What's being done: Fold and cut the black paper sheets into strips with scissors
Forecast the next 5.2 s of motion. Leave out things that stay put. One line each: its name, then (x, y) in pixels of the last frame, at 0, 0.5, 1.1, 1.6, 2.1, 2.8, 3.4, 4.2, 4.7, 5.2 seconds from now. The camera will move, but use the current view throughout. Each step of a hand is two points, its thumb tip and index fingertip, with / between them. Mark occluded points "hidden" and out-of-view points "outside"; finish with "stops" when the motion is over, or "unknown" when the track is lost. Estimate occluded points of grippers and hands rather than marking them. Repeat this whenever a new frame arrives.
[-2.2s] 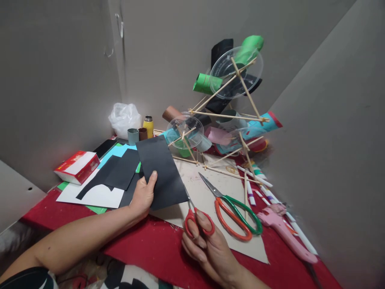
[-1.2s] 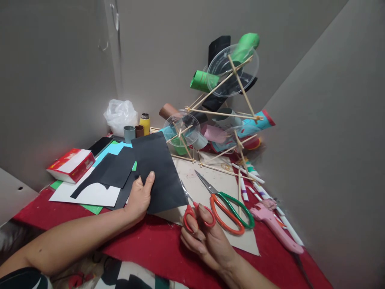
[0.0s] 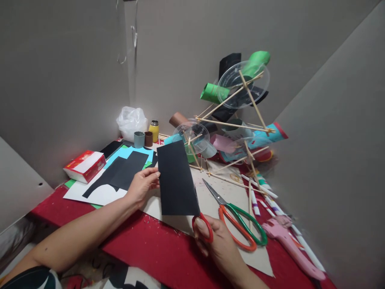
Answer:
folded black paper sheet: (176, 179) (182, 182) (181, 183) (169, 187) (167, 184) (171, 185) (177, 186) (176, 180) (174, 182) (172, 182)
small red-handled scissors: (201, 220) (201, 221) (202, 222) (197, 227) (201, 224) (207, 229) (218, 223) (207, 219) stops
left hand: (163, 173)/(161, 172) (163, 177)/(161, 176) (166, 181)/(164, 181) (168, 182)/(168, 179) (166, 187)/(170, 179) (166, 190)/(171, 179) (163, 173)/(170, 174) (169, 177)/(175, 180) (168, 179)/(171, 177) (167, 179)/(169, 174)
right hand: (194, 218)/(200, 239) (194, 218)/(201, 238) (195, 219)/(198, 239) (187, 226)/(196, 244) (202, 219)/(198, 248) (199, 225)/(198, 246) (222, 217)/(218, 246) (208, 217)/(204, 237) (204, 216)/(196, 236) (207, 215)/(199, 236)

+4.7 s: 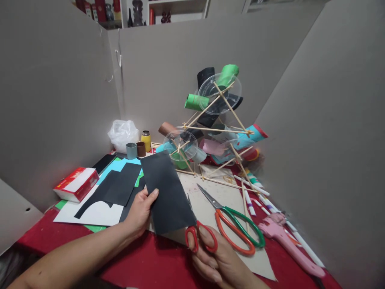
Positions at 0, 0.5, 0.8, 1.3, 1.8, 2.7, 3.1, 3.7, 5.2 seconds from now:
right hand: (197, 226)/(191, 248) (200, 225)/(194, 248) (202, 224)/(196, 245) (198, 222)/(194, 242) (193, 222)/(188, 244) (197, 220)/(196, 245) (198, 219)/(194, 245) (194, 227)/(193, 247) (194, 223)/(190, 241)

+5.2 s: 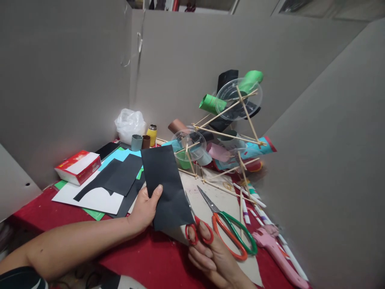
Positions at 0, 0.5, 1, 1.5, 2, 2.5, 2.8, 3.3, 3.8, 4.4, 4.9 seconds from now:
folded black paper sheet: (167, 189) (167, 190) (166, 189) (167, 190) (167, 191) (169, 191) (168, 189) (166, 185) (159, 174) (176, 201) (186, 211)
small red-handled scissors: (196, 224) (196, 225) (195, 228) (198, 224) (199, 225) (201, 223) (200, 223) (202, 224) (207, 211) (214, 214) (221, 218)
left hand: (163, 186)/(166, 185) (163, 187)/(168, 188) (163, 186)/(167, 184) (166, 188)/(170, 190) (166, 189)/(170, 189) (168, 189)/(171, 189) (168, 188)/(171, 189) (166, 184)/(169, 183) (159, 178)/(161, 176) (160, 193)/(164, 188) (166, 199)/(162, 202)
right hand: (197, 222)/(191, 238) (198, 223)/(191, 236) (197, 223)/(194, 245) (201, 219)/(198, 243) (202, 219)/(200, 243) (205, 218)/(200, 242) (205, 217)/(199, 240) (206, 224)/(201, 245) (202, 213)/(194, 204) (216, 215)/(204, 214) (209, 220)/(211, 214)

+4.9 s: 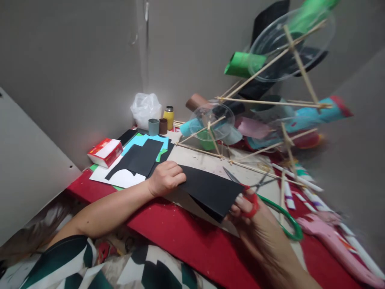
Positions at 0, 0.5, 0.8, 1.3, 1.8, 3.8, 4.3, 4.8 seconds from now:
folded black paper sheet: (208, 190) (214, 195) (216, 186) (195, 187) (177, 207) (196, 161) (212, 178) (194, 201)
small red-handled scissors: (250, 197) (248, 198) (258, 198) (246, 214) (232, 231) (266, 194) (280, 181) (243, 188)
left hand: (185, 179)/(181, 183) (191, 198)/(188, 186) (188, 187)/(190, 178) (171, 152)/(177, 156) (155, 146)/(163, 161) (174, 157)/(180, 160) (154, 156)/(176, 149) (182, 172)/(181, 172)
right hand: (234, 199)/(238, 194) (225, 203)/(239, 189) (231, 199)/(250, 187) (235, 213)/(241, 202) (226, 222)/(217, 213) (235, 185)/(250, 178) (249, 174)/(255, 158) (227, 187)/(229, 173)

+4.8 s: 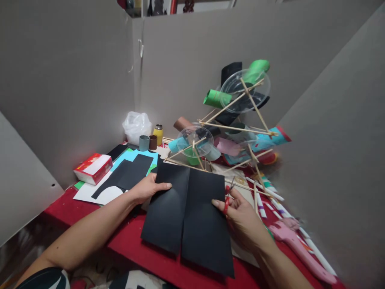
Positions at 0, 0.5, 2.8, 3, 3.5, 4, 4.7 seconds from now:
folded black paper sheet: (186, 215) (188, 202) (183, 202) stops
small red-handled scissors: (227, 201) (228, 196) (200, 214) (199, 215) (199, 219) (200, 217) (198, 214)
right hand: (215, 200)/(215, 186) (217, 192)/(222, 189) (197, 213)/(199, 237) (196, 212)/(197, 241) (196, 214)/(199, 242) (195, 212)/(197, 238) (194, 211)/(197, 234)

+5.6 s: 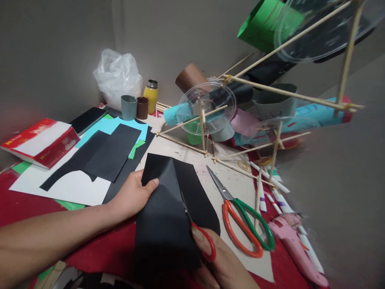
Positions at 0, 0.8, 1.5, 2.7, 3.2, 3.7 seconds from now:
folded black paper sheet: (176, 209) (174, 214) (175, 218) (175, 219) (174, 221) (174, 224)
small red-handled scissors: (196, 229) (198, 228) hidden hidden hidden (201, 221)
left hand: (163, 179)/(162, 183) (166, 183)/(164, 185) (168, 185)/(166, 187) (171, 190)/(169, 192) (172, 192)/(171, 193) (173, 194)/(172, 195)

